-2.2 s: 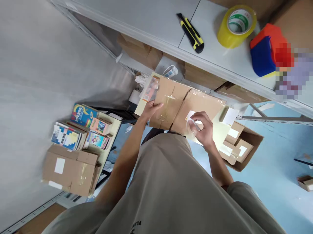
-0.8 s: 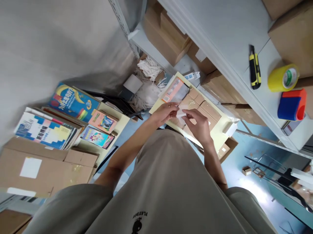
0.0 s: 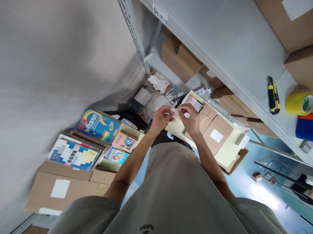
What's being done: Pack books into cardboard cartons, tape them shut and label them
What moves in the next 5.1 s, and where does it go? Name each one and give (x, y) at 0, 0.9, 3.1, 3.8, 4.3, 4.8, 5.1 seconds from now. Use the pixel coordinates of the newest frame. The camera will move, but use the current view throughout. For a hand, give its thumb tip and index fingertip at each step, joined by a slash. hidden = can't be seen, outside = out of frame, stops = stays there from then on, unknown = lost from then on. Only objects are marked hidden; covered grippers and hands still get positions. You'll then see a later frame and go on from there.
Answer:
brown cardboard carton: (211, 129) (211, 129) (221, 135) (229, 148) (223, 146) (234, 152) (237, 153)
white label scrap with tape: (175, 113) (165, 112) hidden hidden hidden hidden hidden
left hand: (178, 114)/(171, 112) (165, 110)/(164, 103) (204, 121)/(201, 118) (213, 128)/(211, 129) (206, 133)/(205, 126) (222, 141)/(220, 136) (223, 141)/(220, 136)
right hand: (178, 110)/(176, 110) (170, 112)/(163, 109) (234, 145)/(232, 145) (241, 161)/(237, 155) unknown

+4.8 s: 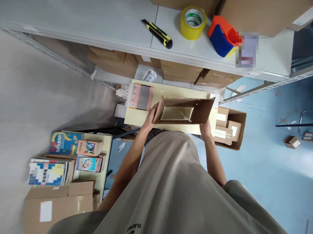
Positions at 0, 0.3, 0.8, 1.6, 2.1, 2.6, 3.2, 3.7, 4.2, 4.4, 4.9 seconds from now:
brown cardboard carton: (182, 111) (181, 110) (183, 105) (184, 103) (185, 101) (180, 100) (180, 105) (180, 106) (179, 106) (178, 102) (177, 103)
left hand: (157, 105)/(162, 103) (152, 103)/(158, 102) (160, 113)/(158, 109) (159, 110)/(160, 104) (166, 121)/(170, 117) (165, 116)/(164, 117) (166, 107)/(163, 99) (165, 106)/(163, 100) (163, 102)/(161, 99) (162, 100)/(161, 96) (160, 99)/(159, 97)
right hand: (204, 112)/(199, 106) (210, 111)/(205, 105) (199, 93)/(201, 85) (203, 85)/(205, 90) (203, 84)/(204, 90) (200, 83)/(201, 88) (196, 109)/(195, 105) (195, 109)/(195, 104) (195, 109)/(196, 105) (194, 107)/(195, 104) (192, 107)/(193, 105)

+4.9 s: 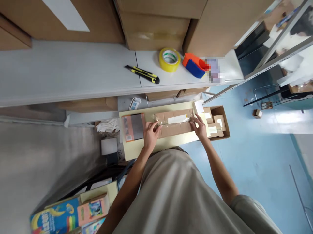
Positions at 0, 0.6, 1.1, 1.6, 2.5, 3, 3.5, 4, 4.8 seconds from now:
brown cardboard carton: (175, 122) (172, 121) (172, 121) (172, 121) (172, 121) (172, 121) (172, 121) (169, 122) (168, 124)
orange and blue tape dispenser: (196, 66) (196, 66) (192, 64) (197, 96) (168, 136) (167, 138) (167, 126) (162, 126) (161, 130)
left hand: (161, 125)/(159, 123) (183, 87)/(183, 81) (184, 88)/(185, 84) (198, 113)/(193, 111) (155, 131)/(157, 133) (152, 134)/(157, 137) unknown
right hand: (190, 122)/(189, 119) (202, 77)/(204, 67) (194, 72)/(193, 69) (202, 105)/(197, 103) (172, 144)/(178, 135) (167, 142)/(179, 138) (163, 130)/(181, 129) (157, 129)/(177, 127) (158, 132)/(173, 129)

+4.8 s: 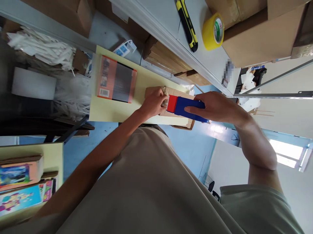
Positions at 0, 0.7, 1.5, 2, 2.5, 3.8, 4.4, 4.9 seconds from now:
brown cardboard carton: (167, 102) (173, 103) (173, 105) (172, 104) (169, 104) (161, 101) (175, 103) (175, 103)
orange and blue tape dispenser: (186, 107) (193, 108) (184, 109) (208, 111) (199, 110) (184, 106) (218, 73) (216, 60)
left hand: (166, 106)/(168, 102) (163, 107)/(164, 99) (157, 99)/(155, 100) (158, 99)/(156, 102) (156, 100)/(157, 105) (151, 94)/(148, 97) (220, 86)/(227, 80) (200, 89)/(206, 79)
right hand: (184, 109)/(196, 112) (189, 108)/(198, 111) (186, 110)/(188, 111) (211, 112)/(211, 114) (201, 111)/(203, 112) (185, 108)/(185, 109) (217, 85)/(216, 82) (217, 73)/(222, 63)

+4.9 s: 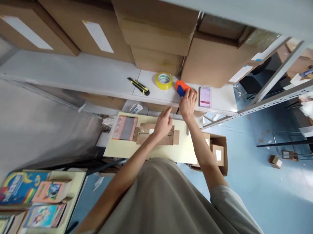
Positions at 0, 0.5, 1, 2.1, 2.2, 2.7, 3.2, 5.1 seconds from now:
brown cardboard carton: (156, 135) (157, 134) (155, 137) (159, 135) (158, 131) (158, 129) (158, 129) (162, 131)
left hand: (169, 116)/(172, 106) (148, 137)/(144, 134) (140, 135)/(140, 138) (142, 127)/(144, 128) (140, 129)/(142, 127) (137, 133)/(132, 128) (155, 140)/(157, 138) (118, 130)/(118, 129)
right hand: (184, 98)/(188, 89) (168, 132)/(172, 132) (171, 136)/(172, 136) (179, 134)/(178, 134) (180, 135)/(179, 133) (179, 138)/(183, 135) (169, 125)/(167, 118) (126, 130)/(130, 132)

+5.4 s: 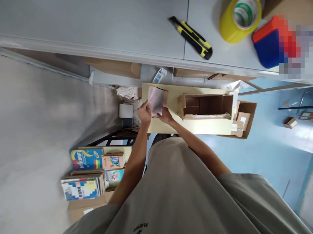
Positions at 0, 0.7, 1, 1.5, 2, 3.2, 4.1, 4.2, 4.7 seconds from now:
brown cardboard carton: (206, 107) (205, 107) (205, 115) (203, 107) (203, 107) (201, 107) (198, 107) (198, 108) (198, 105)
orange and grey book: (157, 101) (261, 110) (268, 119) (222, 114) (213, 114) (223, 118) (223, 118) (223, 118) hidden
left hand: (147, 105)/(149, 101) (197, 107)/(200, 97) (224, 105)/(227, 101) (201, 107)/(205, 107) (197, 108)/(199, 106) (195, 123)/(186, 105) (200, 122)/(193, 111) (200, 122)/(193, 114) (185, 108)/(180, 100)

